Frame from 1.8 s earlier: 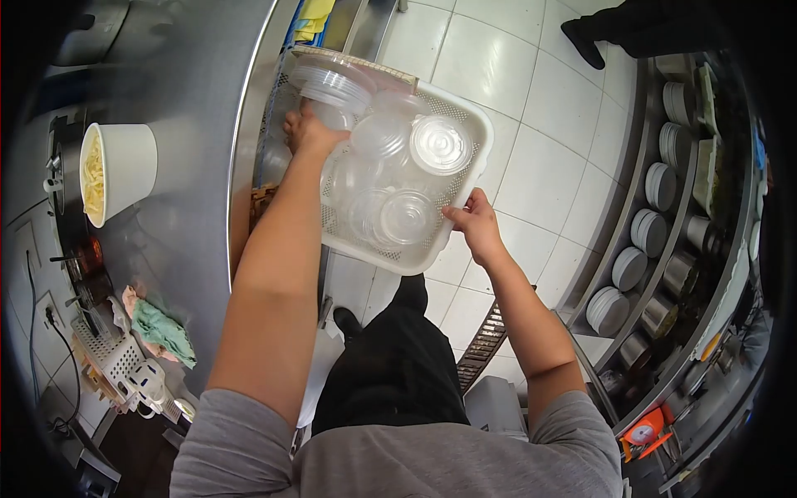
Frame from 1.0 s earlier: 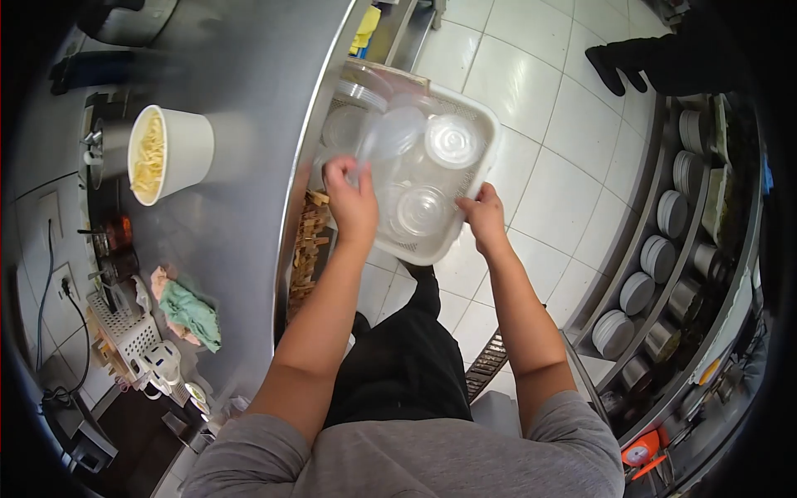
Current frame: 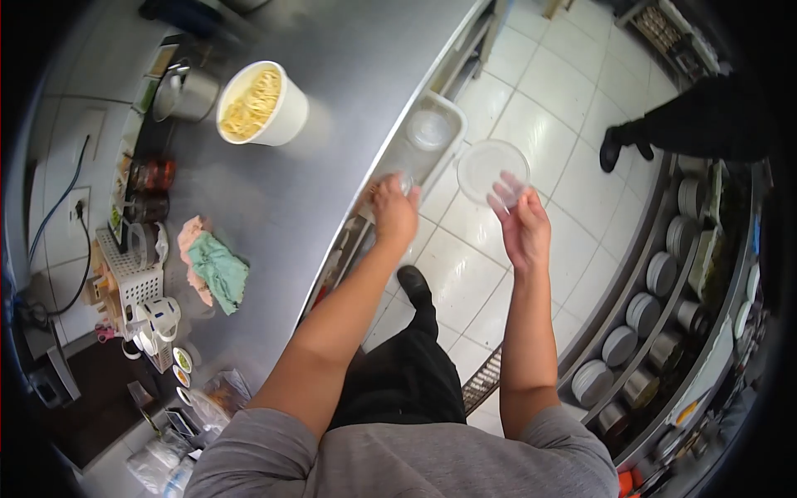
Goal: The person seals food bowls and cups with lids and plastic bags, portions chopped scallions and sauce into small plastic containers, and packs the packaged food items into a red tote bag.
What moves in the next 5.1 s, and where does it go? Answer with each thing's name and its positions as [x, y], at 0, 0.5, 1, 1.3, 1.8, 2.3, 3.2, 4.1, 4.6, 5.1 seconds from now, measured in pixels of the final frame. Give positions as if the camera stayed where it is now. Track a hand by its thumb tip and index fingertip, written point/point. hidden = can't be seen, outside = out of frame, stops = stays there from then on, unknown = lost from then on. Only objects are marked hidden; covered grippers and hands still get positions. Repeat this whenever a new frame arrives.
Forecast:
white paper cup of noodles: [261, 106] [261, 106] [272, 228] [254, 365] [211, 358] [212, 354] [212, 354] [201, 366] [176, 395] [169, 380]
round clear plastic lid: [493, 173] [221, 113] [261, 231] [248, 366] [206, 363] [207, 359] [207, 359] [203, 364] [176, 389] [166, 377]
strip of clear tape: hidden hidden hidden hidden hidden hidden hidden [192, 378] [148, 410] [152, 404]
left hand: [415, 188]/[404, 173] [169, 167]/[179, 148] [237, 267]/[208, 237] [221, 378]/[202, 364] [133, 394]/[131, 387] [135, 359]/[140, 358] [191, 426]/[194, 426] [197, 367]/[199, 355] [162, 401]/[157, 391] [198, 442]/[189, 421]
right hand: [520, 191]/[514, 190] [253, 72]/[252, 52] [261, 210]/[259, 190] [248, 364]/[225, 338] [188, 359]/[183, 342] [165, 425]/[153, 418] [143, 383]/[145, 381] [204, 350]/[207, 339] [165, 375]/[176, 366] [158, 362]/[169, 349]

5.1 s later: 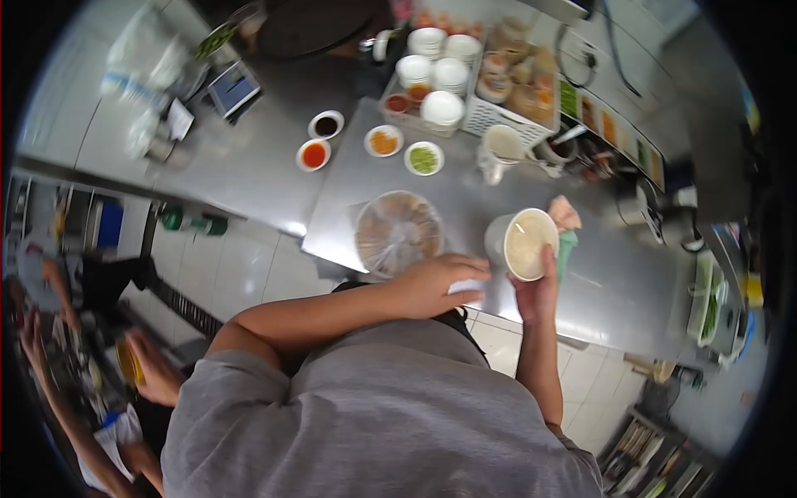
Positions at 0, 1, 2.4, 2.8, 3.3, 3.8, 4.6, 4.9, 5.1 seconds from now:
white paper cup of noodles: [523, 243] [499, 232] [491, 222] [496, 218] stops
round clear plastic lid: [532, 244] [506, 232] [496, 223] stops
strip of clear tape: [519, 229] [489, 218] [484, 213] stops
small clear hinged cup (scallions): hidden hidden hidden hidden hidden hidden [456, 222] [477, 221] [499, 214]
left hand: [476, 295]/[486, 271] [313, 218]/[309, 214] [298, 223]/[296, 217] [291, 236]/[291, 224] [515, 305]/[525, 273] [531, 268]/[534, 256] [469, 250]/[472, 203] [491, 248]/[489, 198] [519, 239]/[515, 193]
right hand: [550, 242]/[533, 230] [518, 246]/[534, 234] [511, 238]/[529, 225] [521, 246]/[535, 233] [583, 117]/[592, 110] [532, 172]/[532, 159] [577, 106]/[582, 95] [559, 95]/[558, 83] [565, 90]/[563, 83]

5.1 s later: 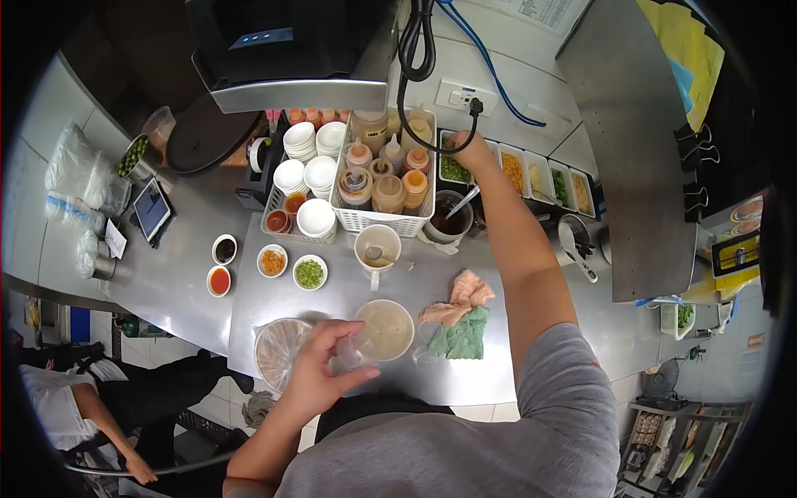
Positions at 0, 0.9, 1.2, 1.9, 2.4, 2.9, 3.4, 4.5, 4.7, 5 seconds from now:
small clear hinged cup (scallions): [347, 352] [481, 263] [480, 270] [452, 304] [457, 285] [479, 256] [493, 284] [470, 285] [462, 282] [448, 274]
left hand: [375, 370]/[363, 325] [503, 274]/[492, 242] [503, 283]/[494, 247] [462, 316]/[457, 282] [470, 297]/[465, 262] [491, 269]/[479, 234] [509, 298]/[502, 269] [487, 299]/[480, 271] [473, 285]/[461, 257] [457, 275]/[445, 249]
right hand: [452, 151]/[450, 142] [494, 265]/[492, 258] [498, 267]/[494, 260] [441, 154]/[442, 148] [452, 146]/[447, 144] [505, 209]/[499, 200] [509, 292]/[504, 277] [489, 284]/[493, 263] [471, 279]/[473, 257] [450, 267]/[456, 245]

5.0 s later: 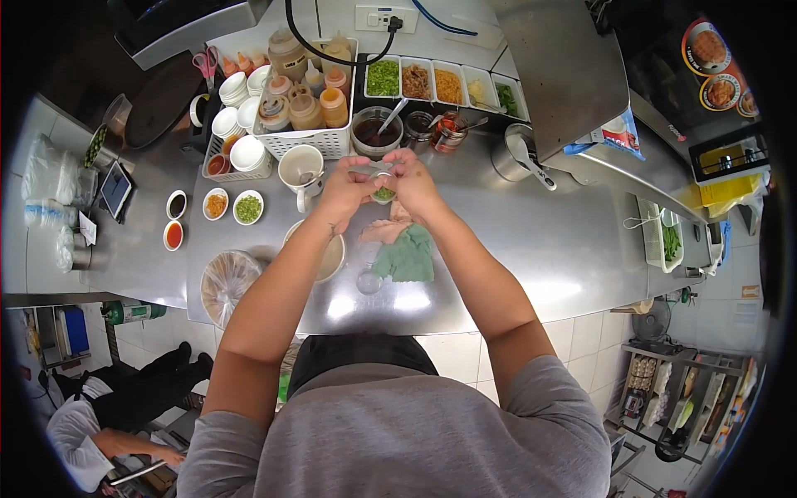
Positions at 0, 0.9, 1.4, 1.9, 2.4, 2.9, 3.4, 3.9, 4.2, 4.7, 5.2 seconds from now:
small clear hinged cup (scallions): [382, 189] [353, 191] stops
small clear hinged cup (dark sauce): [370, 281] [380, 291] [220, 302] [178, 281] [182, 256] [189, 245] [188, 242] [268, 263] [311, 246] [366, 240] [359, 244]
green and pink cloths: [401, 244] [576, 282] [466, 266] stops
squeeze bottle of dark sauce: hidden hidden hidden hidden hidden hidden hidden [410, 232] [408, 231] [394, 237] [397, 220]
left hand: [380, 181]/[368, 159] [387, 293]/[394, 282] [233, 325]/[216, 292] [185, 298]/[168, 269] [187, 268]/[172, 243] [195, 255]/[180, 233] [195, 254]/[183, 224] [275, 288]/[257, 225] [322, 267]/[291, 213] [377, 261]/[346, 208] [369, 264]/[330, 213]
right hand: [377, 177]/[383, 155] [575, 272]/[573, 270] [322, 126]/[329, 99] [296, 34]/[294, 27] [323, 3]/outside [327, 30]/[332, 28] [351, 2]/outside [409, 235]/[417, 215] [398, 243]/[416, 214] [432, 241]/[400, 203] [374, 241]/[393, 191]

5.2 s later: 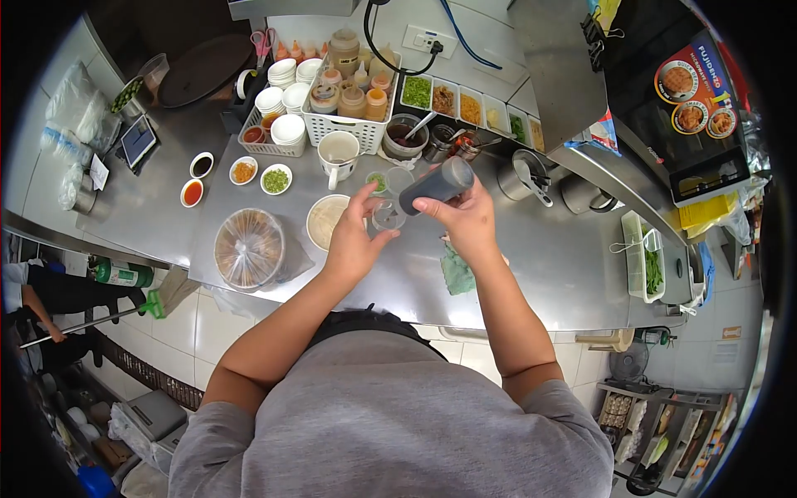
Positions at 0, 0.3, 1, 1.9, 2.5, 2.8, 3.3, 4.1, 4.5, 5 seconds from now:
small clear hinged cup (dark sauce): [389, 215] [394, 216] [393, 215] [393, 210] [392, 207] [389, 205] [348, 208] [292, 194] [288, 193] [283, 192]
squeeze bottle of dark sauce: [435, 188] [437, 184] hidden [434, 181] [429, 199] [429, 200] [444, 100] hidden hidden hidden

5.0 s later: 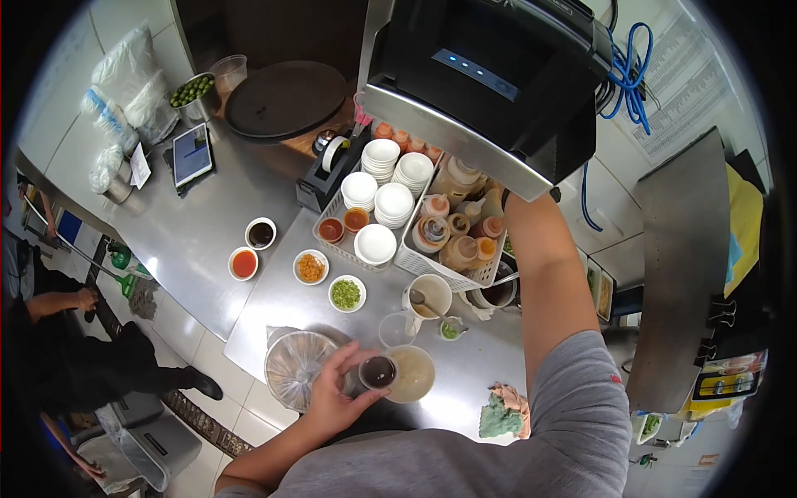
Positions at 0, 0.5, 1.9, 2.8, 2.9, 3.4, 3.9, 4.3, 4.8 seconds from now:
small clear hinged cup (dark sauce): [377, 372] [441, 386] [462, 407] [456, 367] [455, 362] [451, 336] [451, 336] hidden hidden
green and pink cloths: [504, 412] [504, 412] [504, 412] [465, 458] [487, 430] [500, 399] stops
thin clear plastic bag: hidden hidden hidden hidden hidden hidden [87, 116] [99, 102] [74, 109]
left hand: [385, 392]/[356, 341] [437, 402]/[433, 357] [460, 419]/[469, 400] [453, 343]/[460, 319] [452, 344]/[458, 316] [343, 364]/[388, 328] [103, 116]/[95, 107] [87, 101]/[85, 106] [64, 122]/[67, 116]
right hand: [483, 141]/[482, 138] [563, 306]/[549, 296] [462, 401]/[470, 392] [481, 457]/[477, 455] [503, 451]/[500, 442] [465, 438]/[470, 414] [290, 348]/[293, 316] [233, 339]/[243, 315] [152, 260]/[168, 244]

